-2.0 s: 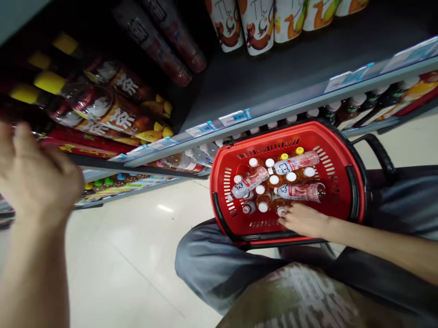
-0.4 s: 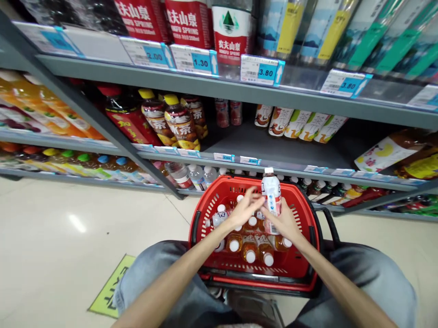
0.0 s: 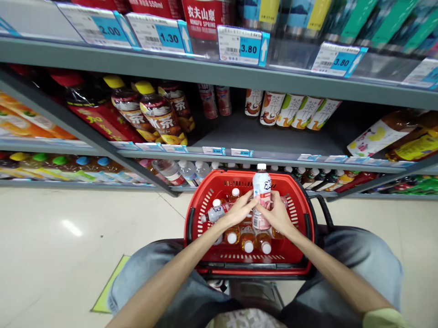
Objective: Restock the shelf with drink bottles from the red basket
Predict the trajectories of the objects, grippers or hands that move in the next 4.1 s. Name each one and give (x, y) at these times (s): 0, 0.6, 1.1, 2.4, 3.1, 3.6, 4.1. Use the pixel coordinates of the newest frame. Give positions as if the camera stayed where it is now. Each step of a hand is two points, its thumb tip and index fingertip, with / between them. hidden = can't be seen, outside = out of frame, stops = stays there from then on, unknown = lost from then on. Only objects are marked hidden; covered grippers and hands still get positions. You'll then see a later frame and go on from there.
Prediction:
pink and white peach drink bottle: (261, 197) (279, 194) (269, 191) (268, 176) (217, 133) (223, 124) (223, 116)
left hand: (262, 197)/(264, 192) (265, 200)/(267, 188) (269, 212)/(265, 187) (250, 212)/(253, 196) (254, 223)/(257, 207) (255, 223)/(255, 209) (249, 224)/(254, 210)
right hand: (256, 204)/(265, 195) (284, 190)/(270, 196) (261, 198)/(268, 188) (296, 163)/(298, 154) (224, 115)/(240, 106) (224, 117)/(236, 103) (222, 133)/(231, 125)

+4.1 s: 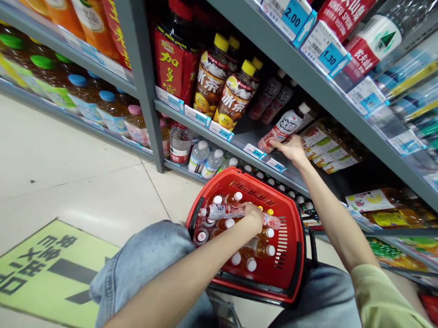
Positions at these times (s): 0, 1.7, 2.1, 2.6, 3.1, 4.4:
pink and white peach drink bottle: (284, 128) hidden (262, 110) stops
pink and white peach drink bottle: (224, 211) (224, 211) (224, 211) (224, 211) (227, 219) (321, 217)
left hand: (254, 234)/(259, 221) (256, 224)/(260, 217) (244, 186)/(246, 182) (246, 195)/(244, 187) (248, 194)/(245, 186) (289, 213)/(282, 212)

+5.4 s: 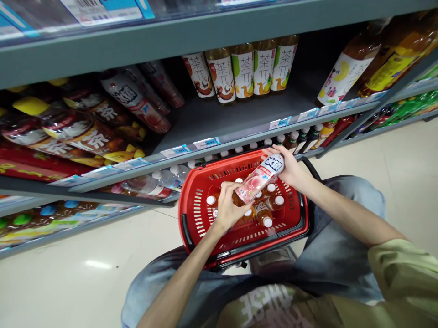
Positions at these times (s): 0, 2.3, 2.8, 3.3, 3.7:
pink and white peach drink bottle: (261, 178) (154, 121) (152, 122) (153, 114) (147, 104)
right hand: (273, 146)/(271, 148) (138, 88)/(151, 77) (154, 112)/(163, 93) (181, 126)/(186, 114) (174, 120)/(181, 106)

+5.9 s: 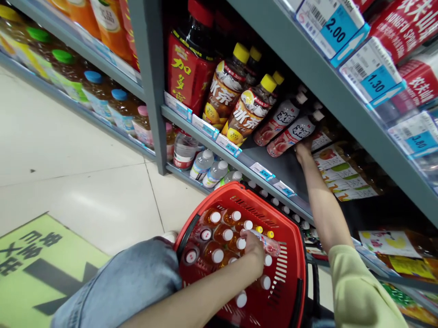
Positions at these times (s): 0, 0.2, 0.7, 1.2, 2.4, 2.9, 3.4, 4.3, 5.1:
pink and white peach drink bottle: (264, 242) (264, 242) (264, 242) (264, 242) (264, 242) (264, 242) (260, 243) (292, 241) (311, 247)
left hand: (247, 284)/(256, 257) (246, 283)/(256, 260) (247, 283)/(256, 258) (247, 283)/(257, 257) (251, 275)/(257, 257) (247, 229)/(246, 224) (238, 236)/(235, 226) (276, 269)/(275, 245) (287, 272)/(286, 243)

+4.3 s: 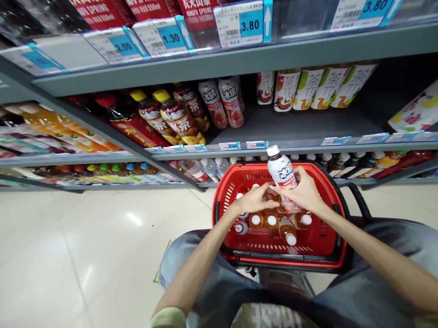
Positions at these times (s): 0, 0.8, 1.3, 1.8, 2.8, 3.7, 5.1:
pink and white peach drink bottle: (283, 179) (297, 174) (303, 182) (295, 178) hidden (245, 111) (231, 107)
left hand: (279, 206)/(278, 190) (290, 203)/(278, 184) (278, 200)/(288, 195) (268, 181)/(279, 190) (276, 220)/(279, 211) (275, 223)/(279, 211) (274, 224)/(280, 212)
right hand: (276, 188)/(290, 177) (306, 166)/(296, 167) (338, 150)/(319, 152) (322, 151)/(311, 154) unknown

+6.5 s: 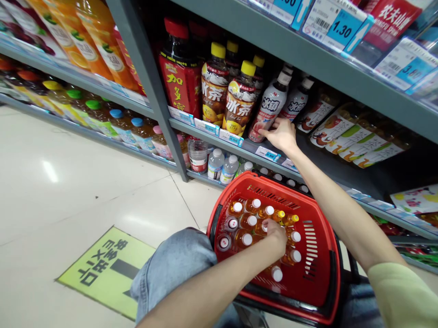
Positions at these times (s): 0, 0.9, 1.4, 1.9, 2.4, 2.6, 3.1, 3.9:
pink and white peach drink bottle: (232, 224) hidden hidden hidden (248, 231) (264, 229) (316, 223) (329, 225)
left hand: (275, 256)/(280, 240) (261, 175)/(262, 174) (266, 180)/(264, 177) (265, 182)/(263, 178) (265, 184)/(263, 180) (264, 193)/(264, 188) (282, 228)/(291, 210) (300, 216)/(309, 234)
right hand: (258, 131)/(266, 123) (269, 168)/(269, 165) (237, 226)/(230, 223) unknown

